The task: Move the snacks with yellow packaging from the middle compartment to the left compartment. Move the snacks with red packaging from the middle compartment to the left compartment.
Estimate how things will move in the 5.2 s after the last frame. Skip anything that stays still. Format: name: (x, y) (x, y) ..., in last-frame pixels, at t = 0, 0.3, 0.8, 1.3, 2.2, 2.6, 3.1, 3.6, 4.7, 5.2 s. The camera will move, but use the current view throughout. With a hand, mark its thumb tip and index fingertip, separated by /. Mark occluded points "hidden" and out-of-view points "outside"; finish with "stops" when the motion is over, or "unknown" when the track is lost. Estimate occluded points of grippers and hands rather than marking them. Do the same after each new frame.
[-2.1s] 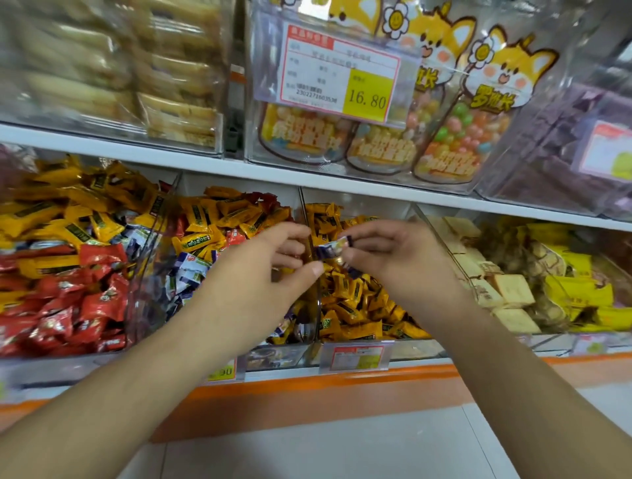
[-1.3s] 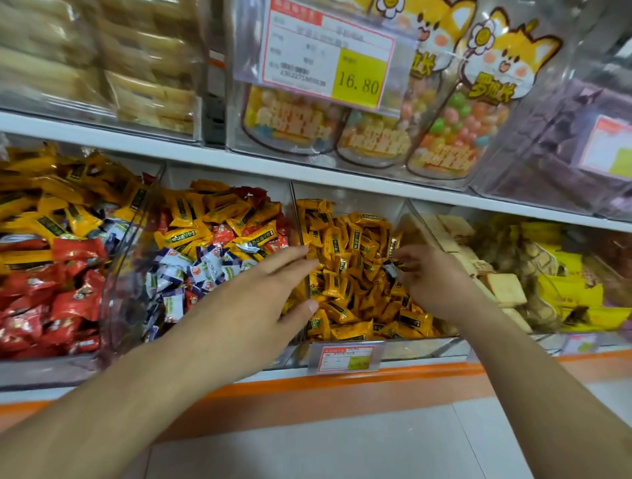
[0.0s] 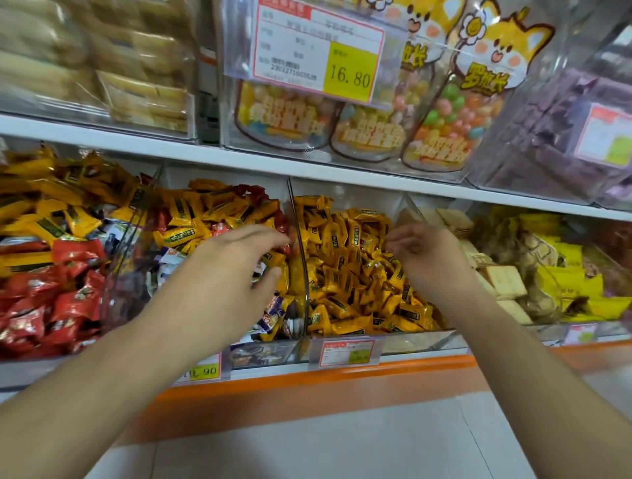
white and purple wrapped candy: hidden hidden (396, 247) (285, 256) (79, 237) (73, 235) hidden hidden hidden hidden
yellow wrapped snack: hidden hidden hidden hidden hidden hidden (53, 205) (42, 208) (151, 254) (310, 219)
left hand: (281, 265)/(295, 229) (311, 285)/(322, 247) (308, 284)/(322, 248) (291, 250)/(292, 240) (67, 245)/(89, 210) (14, 237)/(23, 194) (13, 253)/(12, 204) (34, 216)/(31, 186) (145, 253)/(135, 235) (135, 241)/(133, 230)
right hand: (400, 249)/(386, 242) (383, 269)/(376, 254) (399, 253)/(396, 242) (304, 261)/(302, 234) (194, 251)/(179, 231) (93, 233)/(95, 201) (54, 226)/(32, 181) (37, 234)/(22, 200) (177, 279)/(168, 226) (297, 224)/(318, 216)

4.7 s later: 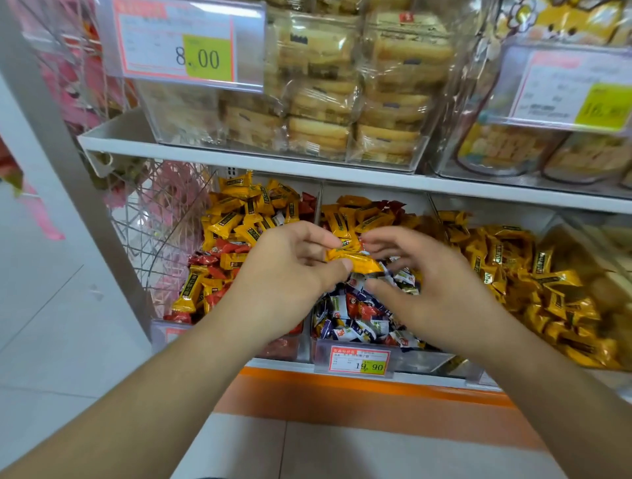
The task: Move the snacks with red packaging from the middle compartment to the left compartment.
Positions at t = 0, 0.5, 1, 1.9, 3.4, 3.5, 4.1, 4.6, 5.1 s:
yellow wrapped snack: (355, 262) (469, 236) hidden hidden hidden hidden hidden hidden hidden
yellow wrapped snack: hidden hidden hidden (228, 226) (248, 216) (263, 227) (379, 263) (474, 236) hidden
yellow wrapped snack: hidden hidden hidden (275, 196) (291, 207) (311, 220) (487, 250) hidden hidden
left hand: (352, 261)/(343, 246) (346, 251)/(344, 242) (245, 230)/(241, 203) (223, 234)/(225, 209) (252, 222)/(246, 205) (270, 233)/(266, 215) (386, 271)/(380, 250) (397, 257)/(388, 243) (254, 233)/(249, 204)
right hand: (367, 284)/(361, 239) (458, 240)/(475, 233) (328, 237)/(334, 206) (270, 205)/(261, 203) (288, 212)/(284, 193) (304, 227)/(299, 214) (474, 254)/(473, 232) (464, 239)/(471, 239) (448, 251)/(450, 237)

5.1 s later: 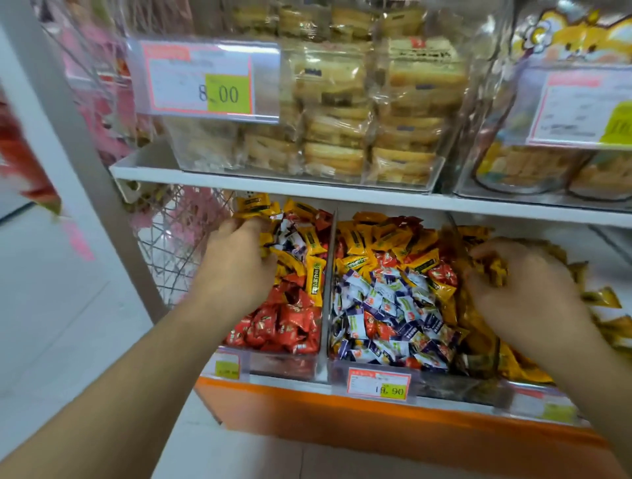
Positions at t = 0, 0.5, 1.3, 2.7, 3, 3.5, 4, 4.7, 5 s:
yellow wrapped snack: hidden (250, 253) (367, 275) (532, 277) hidden hidden hidden hidden hidden
yellow wrapped snack: hidden hidden hidden hidden hidden (294, 273) (331, 247) (523, 266) hidden
left hand: (272, 252)/(266, 223) (261, 255)/(257, 244) (376, 283)/(363, 265) (382, 270)/(383, 263) (296, 253)/(302, 238) (291, 270)/(295, 256) (325, 247)/(318, 230) (329, 261)/(338, 243) (307, 267)/(310, 242)
right hand: (470, 270)/(471, 254) (412, 276)/(406, 269) (370, 299)/(364, 264) (501, 276)/(520, 266) (467, 283)/(467, 271) (438, 295)/(434, 279) (413, 290)/(412, 250) (505, 275)/(521, 254) (471, 284)/(474, 265)

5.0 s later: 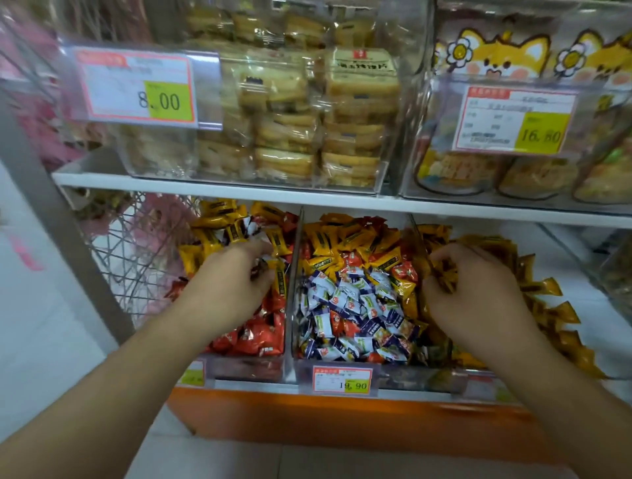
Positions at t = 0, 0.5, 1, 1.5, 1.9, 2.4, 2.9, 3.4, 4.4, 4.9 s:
yellow wrapped snack: hidden (258, 247) (355, 260) (412, 255) hidden hidden hidden hidden hidden hidden
yellow wrapped snack: hidden hidden hidden hidden (242, 280) (252, 262) (393, 264) hidden hidden hidden
yellow wrapped snack: hidden hidden hidden hidden hidden hidden hidden hidden (322, 291) (471, 266)
left hand: (272, 270)/(276, 245) (256, 231)/(247, 226) (310, 261)/(302, 250) (256, 260)/(261, 253) (221, 280)/(240, 253) (242, 272)/(244, 255) (309, 278)/(305, 253) (223, 269)/(238, 261) (318, 296)/(317, 265) (330, 274)/(329, 258)
right hand: (427, 279)/(430, 261) (379, 281)/(374, 258) (349, 273)/(346, 251) (400, 266)/(409, 245) (339, 282)/(338, 258) (316, 284)/(310, 249) (383, 270)/(390, 255) (403, 275)/(404, 256) (333, 301)/(323, 256) (454, 270)/(477, 255)

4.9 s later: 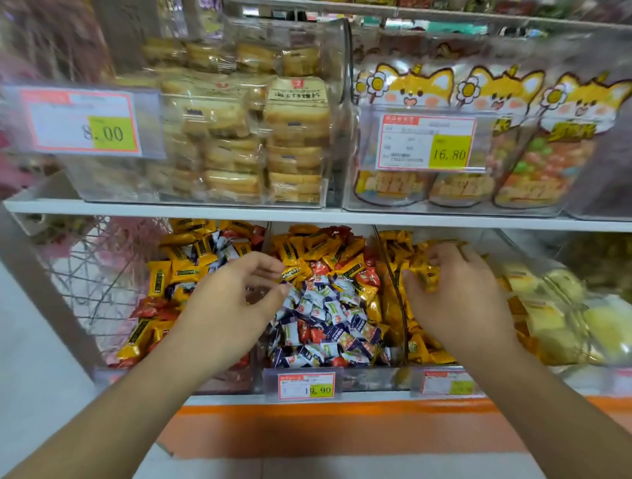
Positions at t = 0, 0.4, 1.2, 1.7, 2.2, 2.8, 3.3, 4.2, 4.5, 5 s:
yellow wrapped snack: hidden hidden (167, 253) (189, 243) (257, 256) (434, 261) hidden hidden hidden hidden
yellow wrapped snack: hidden hidden hidden (146, 274) (216, 269) (364, 292) (392, 299) hidden hidden hidden
yellow wrapped snack: hidden hidden hidden hidden hidden hidden hidden (313, 252) (297, 248) (319, 242)
left hand: (288, 284)/(287, 269) (190, 285)/(194, 263) (135, 288)/(149, 252) (138, 285)/(143, 253) (218, 262)/(215, 254) (367, 285)/(365, 286) (395, 292)/(376, 281) (274, 283)/(269, 245) (271, 282)/(273, 267) (270, 284)/(275, 279)
right hand: (408, 274)/(428, 258) (310, 290)/(307, 262) (147, 282)/(159, 249) (192, 248)/(179, 234) (249, 269)/(242, 250) (419, 260)/(425, 240) (390, 310)/(384, 298) (299, 262)/(298, 223) (274, 271)/(278, 233) (312, 253)/(305, 237)

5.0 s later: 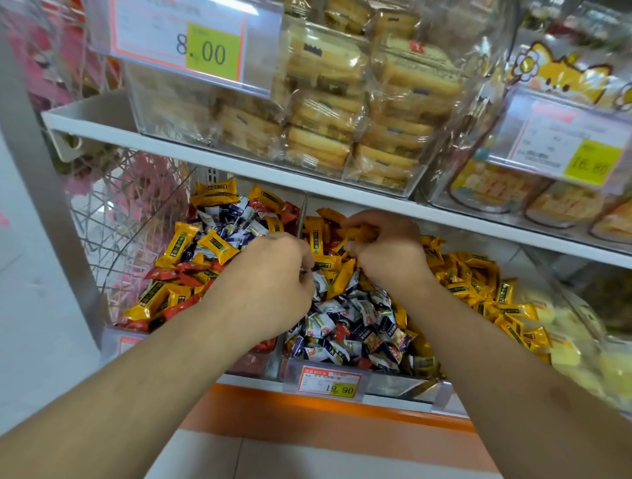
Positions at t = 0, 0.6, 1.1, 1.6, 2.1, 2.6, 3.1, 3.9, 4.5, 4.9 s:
yellow wrapped snack: (357, 233) (438, 279) hidden hidden hidden hidden hidden hidden hidden hidden
yellow wrapped snack: hidden (377, 270) (393, 298) (462, 282) hidden hidden hidden hidden hidden hidden
yellow wrapped snack: hidden hidden hidden (333, 264) (332, 268) (364, 255) (464, 272) hidden hidden hidden
yellow wrapped snack: hidden hidden hidden hidden (295, 261) (321, 251) (371, 270) (473, 282) hidden hidden
left hand: (309, 268)/(312, 264) (380, 280)/(381, 274) (390, 307)/(398, 285) (328, 272)/(330, 239) (307, 265)/(307, 226) (328, 261)/(333, 230) (373, 269)/(379, 272) (361, 281)/(362, 255) (326, 269)/(318, 231) (326, 270)/(320, 237)
right hand: (347, 243)/(344, 225) (433, 288)/(435, 268) (401, 314)/(394, 282) (448, 281)/(450, 253) (327, 280)/(321, 244) (349, 264)/(348, 236) (452, 266)/(449, 255) (461, 283)/(463, 254) (382, 263)/(351, 239) (391, 254)/(376, 234)

